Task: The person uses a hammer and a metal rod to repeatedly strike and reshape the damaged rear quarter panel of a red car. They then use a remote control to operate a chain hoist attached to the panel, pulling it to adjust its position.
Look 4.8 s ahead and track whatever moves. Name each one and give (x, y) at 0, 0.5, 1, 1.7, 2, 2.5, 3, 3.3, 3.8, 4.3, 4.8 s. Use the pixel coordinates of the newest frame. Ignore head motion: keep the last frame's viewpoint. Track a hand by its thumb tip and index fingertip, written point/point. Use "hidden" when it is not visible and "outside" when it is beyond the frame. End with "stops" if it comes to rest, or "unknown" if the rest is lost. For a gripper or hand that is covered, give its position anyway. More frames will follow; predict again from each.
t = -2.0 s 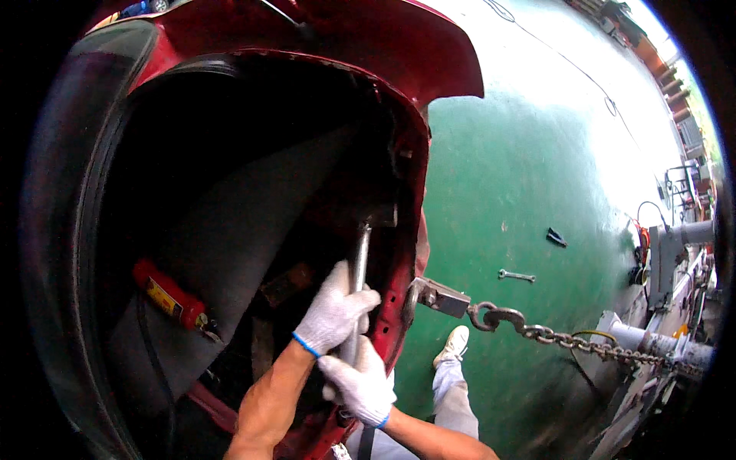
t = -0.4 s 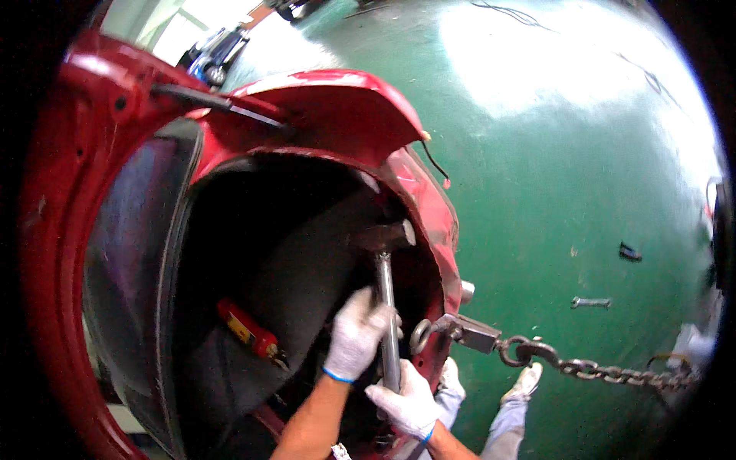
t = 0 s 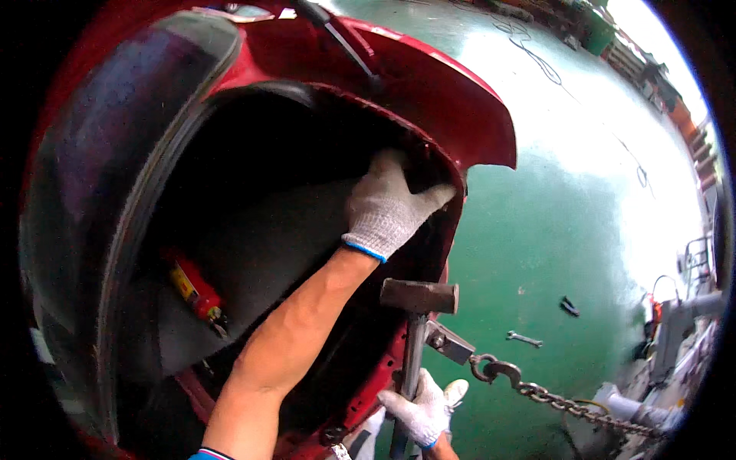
sledgehammer with steel pipe handle: (415, 336) (391, 293) (399, 275) (332, 283) (328, 286) (389, 281) (360, 382) (384, 429) (358, 436) outside outside
small chisel-tipped body hammer: hidden (334, 344) (334, 344) (334, 344) (334, 344) (334, 344) (334, 344) (334, 344) (334, 344) (324, 367) (324, 342)
gray felt trunk side liner: (393, 159) (361, 152) (369, 149) (367, 152) (368, 154) (368, 153) (349, 163) (405, 204) stops
left hand: (440, 187)/(409, 160) (331, 190)/(325, 186) (337, 194)/(327, 195) (335, 197)/(329, 192) (339, 196)/(333, 194) (337, 198)/(331, 195) (331, 209)/(319, 212) (402, 248)/(403, 240) (345, 436)/(354, 424) (272, 459)/outside (262, 444)/(268, 447)
right hand: (379, 395)/(398, 379) (362, 312)/(380, 317) (373, 271)/(382, 278) (314, 304)/(331, 300) (301, 303)/(321, 305) (363, 290)/(375, 295) (346, 410)/(357, 396) (384, 454)/(379, 439) (365, 457)/(364, 426) (328, 341)/(346, 333) (315, 335)/(326, 335)

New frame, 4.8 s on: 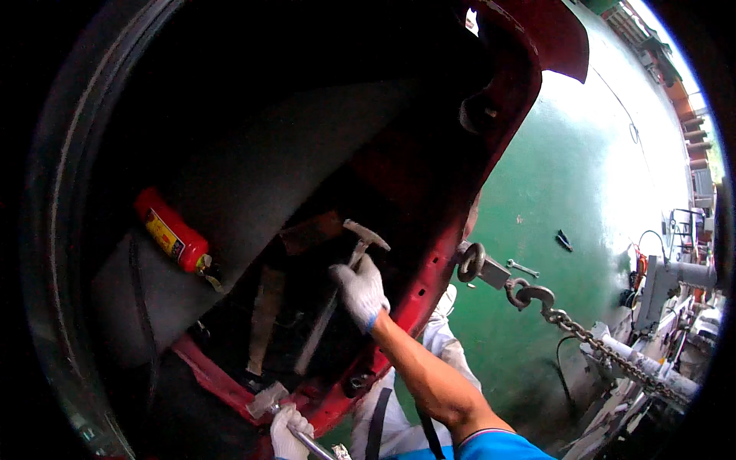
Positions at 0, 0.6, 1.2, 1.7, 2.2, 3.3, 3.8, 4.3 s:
sledgehammer with steel pipe handle: (292, 429) (346, 364) (421, 246) (392, 238) (394, 239) (388, 233) (369, 273) (363, 361)
small chisel-tipped body hammer: (347, 274) (575, 256) (561, 346) (549, 365) (553, 353) (549, 362) (570, 320) (518, 202)
left hand: (283, 407)/(291, 409) (350, 337)/(354, 334) (437, 258)/(429, 260) (411, 248)/(402, 253) (411, 253)/(404, 255) (408, 249)/(401, 249) (388, 283)/(382, 286) (383, 361)/(378, 361)
right hand: (335, 267)/(346, 265) (566, 276)/(562, 271) (554, 359)/(551, 351) (538, 373)/(536, 363) (541, 362)/(539, 354) (539, 366)/(538, 357) (556, 329)/(556, 314) (510, 213)/(525, 199)

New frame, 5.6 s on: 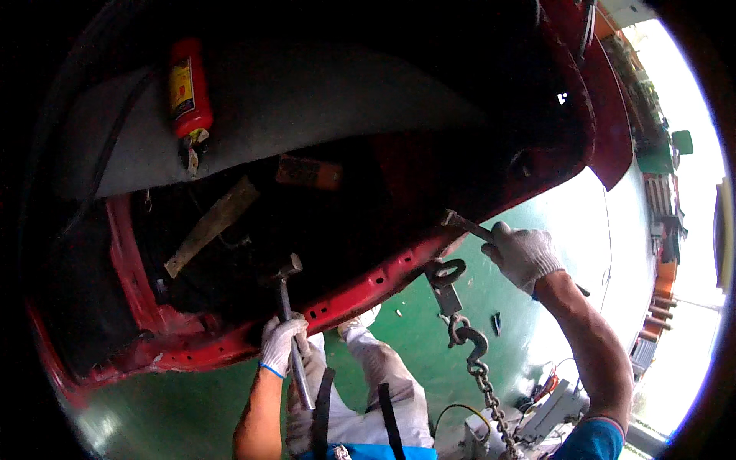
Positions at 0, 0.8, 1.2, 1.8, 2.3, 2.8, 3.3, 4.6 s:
sledgehammer with steel pipe handle: (287, 316) (287, 310) (326, 288) (316, 303) (350, 250) (443, 223) (461, 246) (464, 245)
small chisel-tipped body hammer: (497, 242) (509, 308) (500, 337) (463, 286) (518, 286) (478, 276) (492, 272) (470, 269)
left hand: (301, 321)/(300, 321) (301, 319)/(298, 319) (346, 281)/(337, 273) (335, 276)/(328, 278) (377, 221)/(366, 223) (460, 207)/(454, 223) (475, 227)/(465, 242) (476, 229)/(467, 241)
right hand: (491, 250)/(505, 243) (500, 319)/(510, 320) (495, 342)/(485, 339) (463, 296)/(468, 277) (524, 294)/(508, 279) (486, 277)/(481, 256) (497, 270)/(497, 256) (478, 269)/(474, 243)

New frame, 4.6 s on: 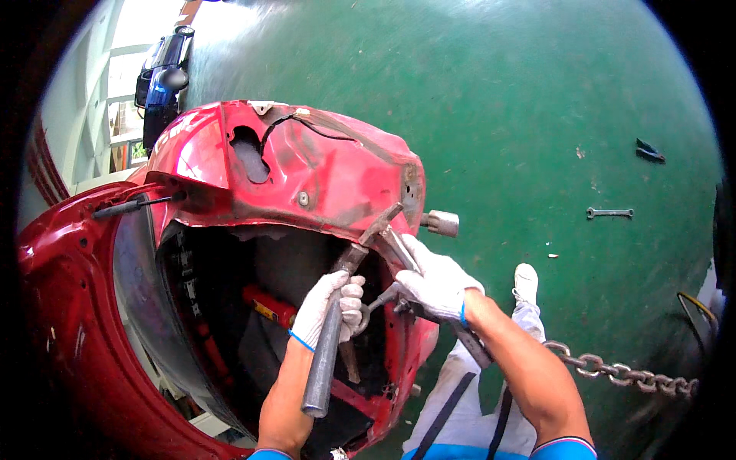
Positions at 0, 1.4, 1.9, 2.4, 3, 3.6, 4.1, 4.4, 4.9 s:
sledgehammer with steel pipe handle: (336, 301) (359, 308) (358, 306) (337, 307) (355, 310) (354, 310) (348, 308) stops
small chisel-tipped body hammer: (414, 270) (442, 279) (439, 285) (442, 280) (410, 270) (418, 267) (414, 247) (398, 251) (417, 222)
left hand: (343, 272)/(357, 278) (370, 277)/(367, 287) (370, 274)/(367, 287) (343, 273)/(349, 281) (352, 278)/(360, 286) (347, 279)/(352, 288) (340, 278)/(348, 277) (338, 281)/(346, 277) (337, 282)/(342, 277)
right hand: (403, 274)/(408, 236) (422, 272)/(434, 245) (420, 279)/(429, 261) (426, 282)/(442, 248) (396, 277)/(404, 230) (398, 269)/(404, 222) (399, 262)/(405, 212) (394, 266)/(390, 219) (399, 238)/(400, 193)

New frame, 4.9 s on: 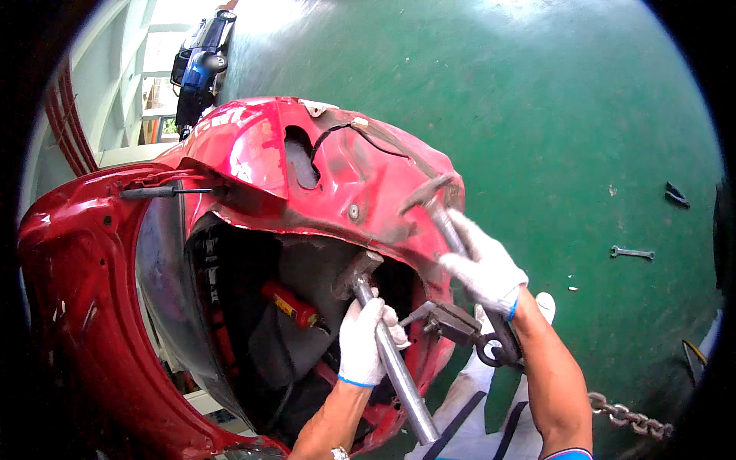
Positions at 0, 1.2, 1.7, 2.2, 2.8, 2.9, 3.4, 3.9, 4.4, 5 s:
sledgehammer with steel pipe handle: (377, 324) (342, 309) (343, 306) (342, 307) (348, 306) (348, 304) (358, 296) (365, 304) (386, 282) (356, 289)
small chisel-tipped body hammer: (459, 251) (415, 287) (451, 257) (439, 256) (441, 303) (448, 313) (498, 353) (503, 365) (497, 369) (487, 367)
left hand: (374, 300)/(378, 294) (349, 294)/(356, 281) (354, 292)/(359, 278) (352, 293)/(356, 279) (355, 291)/(358, 275) (354, 290)/(357, 275) (370, 273)/(372, 268) (376, 293)/(376, 291) (387, 262)/(387, 264) (359, 269)/(361, 273)
right hand: (441, 265)/(445, 219) (406, 294)/(431, 250) (437, 263)/(458, 221) (423, 263)/(434, 223) (426, 316)/(440, 274) (434, 331)/(446, 287) (483, 376)/(501, 338) (486, 380)/(509, 350) (480, 383)/(503, 355) (469, 383)/(494, 358)

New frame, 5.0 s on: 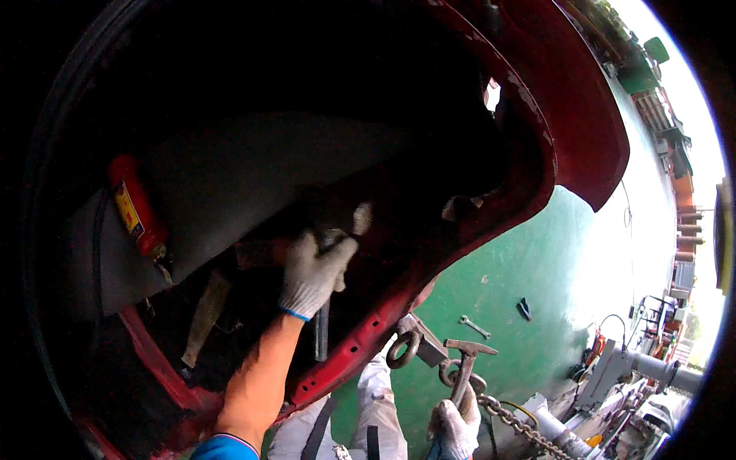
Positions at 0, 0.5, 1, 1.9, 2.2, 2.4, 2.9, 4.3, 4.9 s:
sledgehammer with steel pipe handle: (325, 262) (361, 249) (366, 251) (370, 246) (341, 260) (366, 263) (350, 269) (359, 284) (301, 309)
small chisel-tipped body hammer: (460, 385) (460, 385) (459, 390) (455, 389) (455, 390) (450, 395) (458, 388) (459, 355) (439, 322)
left hand: (352, 242)/(345, 246) (392, 226)/(386, 216) (395, 233)/(385, 229) (395, 234)/(384, 241) (368, 247)/(358, 247) (391, 259)/(379, 255) (377, 258)/(368, 254) (392, 275)/(379, 271) (327, 296)/(319, 293)
right hand: (446, 399)/(457, 378) (448, 397)/(456, 377) (449, 402)/(455, 382) (446, 401)/(452, 381) (445, 402)/(450, 382) (442, 405)/(447, 383) (452, 398)/(456, 373) (446, 371)/(456, 339) (430, 340)/(447, 329)

